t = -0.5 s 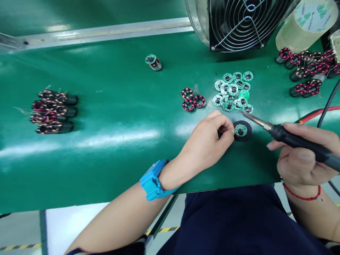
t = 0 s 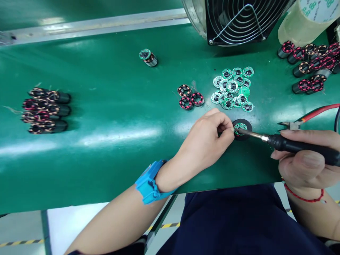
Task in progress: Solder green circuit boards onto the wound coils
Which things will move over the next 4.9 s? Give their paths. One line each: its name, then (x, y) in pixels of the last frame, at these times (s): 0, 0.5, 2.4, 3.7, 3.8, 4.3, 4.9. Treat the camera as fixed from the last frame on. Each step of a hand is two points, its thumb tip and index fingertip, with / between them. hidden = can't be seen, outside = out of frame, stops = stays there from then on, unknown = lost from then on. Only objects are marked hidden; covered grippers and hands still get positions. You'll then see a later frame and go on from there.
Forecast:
soldering iron: hidden (294, 146) (296, 140) (271, 130) (274, 132) (277, 138) (264, 137)
wound coil with green board: (241, 130) (242, 129) (240, 129) (248, 141) (251, 144) (261, 163) hidden
left hand: (225, 130)/(230, 137) (226, 130)/(230, 136) (226, 130)/(228, 139) (243, 136)/(246, 124) (243, 134)/(247, 126) (248, 133)/(254, 118) (259, 136)/(257, 133)

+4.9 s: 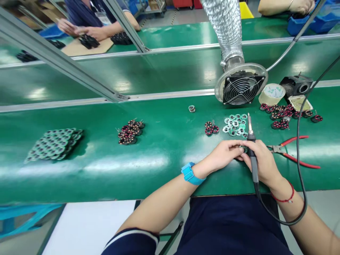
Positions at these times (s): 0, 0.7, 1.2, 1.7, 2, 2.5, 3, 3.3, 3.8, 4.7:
soldering iron: (252, 150) (289, 123) (293, 119) (297, 116) (290, 129) (259, 141) (259, 145) (261, 144) (262, 142) (263, 135)
wound coil with green board: (243, 149) hidden hidden (191, 81) stops
pink wound coil: (209, 132) (209, 132) (209, 132) (209, 132) (207, 134) (248, 140) (247, 146) (247, 144) (249, 142) (241, 143)
left hand: (248, 148)/(249, 149) (189, 114)/(185, 106) (200, 85)/(200, 84) (205, 127)/(200, 124) (213, 137)/(208, 136) (249, 143)/(241, 146) (243, 143)/(236, 151) (239, 142)/(235, 148) (220, 137)/(217, 143) (239, 133)/(236, 134)
right hand: (241, 155)/(239, 143) (274, 121)/(275, 109) unknown

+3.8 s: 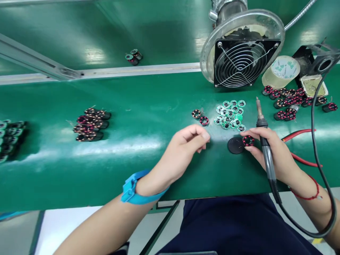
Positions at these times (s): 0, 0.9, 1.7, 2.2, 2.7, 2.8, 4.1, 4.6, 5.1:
soldering iron: (265, 142) (268, 136) (257, 144) (253, 143) (255, 140) (253, 139) hidden hidden hidden
pink wound coil: (248, 141) (238, 145) (232, 146) (231, 146) (235, 146) stops
round green circuit board: hidden (235, 131) (238, 149) (236, 146) stops
left hand: (210, 136)/(206, 143) (236, 130)/(231, 131) (231, 149)/(237, 143) (224, 143)/(230, 144) (232, 144)/(234, 146) (232, 144)/(234, 146) (227, 143)/(228, 147) stops
right hand: (245, 150)/(246, 134) (246, 144)/(254, 124) (242, 155)/(243, 136) (239, 151)/(234, 140) (238, 151)/(240, 130) (236, 149)/(235, 132) unknown

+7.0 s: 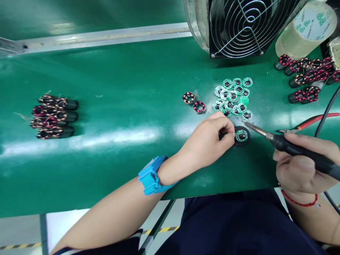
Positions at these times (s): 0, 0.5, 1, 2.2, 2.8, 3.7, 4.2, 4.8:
soldering iron: hidden hidden hidden (264, 146) (270, 148) (291, 153) (272, 141) (265, 140)
left hand: (228, 135)/(232, 141) (227, 135)/(230, 140) (227, 135)/(231, 140) (238, 137)/(238, 142) (230, 135)/(233, 141) (228, 134)/(231, 141) (227, 135)/(231, 140) (240, 145)/(245, 132)

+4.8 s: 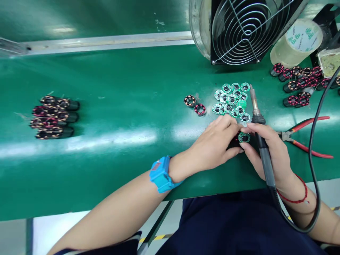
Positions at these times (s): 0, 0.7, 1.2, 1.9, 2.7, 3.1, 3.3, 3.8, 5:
soldering iron: (262, 140) (275, 142) (262, 146) (275, 146) (265, 141) (275, 137) (267, 141) (259, 137) (288, 133)
pink wound coil: (237, 140) (240, 133) (242, 144) (167, 89) stops
round green circuit board: (244, 137) (253, 139) (243, 144) (165, 86) stops
copper wound coil: (190, 101) (190, 101) (190, 101) (190, 101) (244, 135) (254, 132) (246, 137) (241, 134) (240, 136)
left hand: (239, 146)/(243, 133) (243, 140)/(248, 130) (244, 141)/(257, 140) (174, 95)/(176, 72) (246, 141)/(238, 141) (238, 128)/(232, 138) (240, 127)/(233, 136) (216, 108)/(216, 114) (235, 146)/(245, 130)
right hand: (244, 144)/(246, 125) (251, 148)/(258, 133) (243, 149)/(240, 138) (251, 148)/(258, 130) (244, 144)/(245, 128) (248, 140)/(260, 123) (245, 143)/(247, 130) (241, 141)/(238, 130) (257, 138)/(272, 116)

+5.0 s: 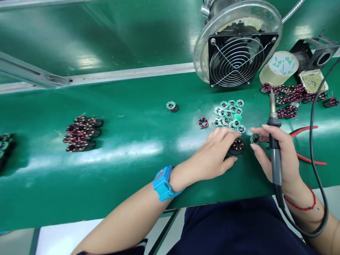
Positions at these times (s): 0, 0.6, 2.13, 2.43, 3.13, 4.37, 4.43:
soldering iron: (275, 142) (256, 147) (267, 154) (277, 162) (278, 155) (255, 149) (254, 151)
round green circuit board: (254, 139) (240, 146) stops
left hand: (233, 154)/(241, 140) (230, 149)/(235, 143) (229, 143)/(230, 147) (229, 143)/(230, 146) (229, 142)/(230, 147) (233, 146)/(234, 149) (233, 146)/(234, 148)
right hand: (252, 147)/(259, 128) (241, 152)/(237, 138) (255, 158)/(261, 139) (277, 174)/(272, 153) (274, 169)/(276, 143) (242, 154)/(237, 135) (243, 156)/(238, 138)

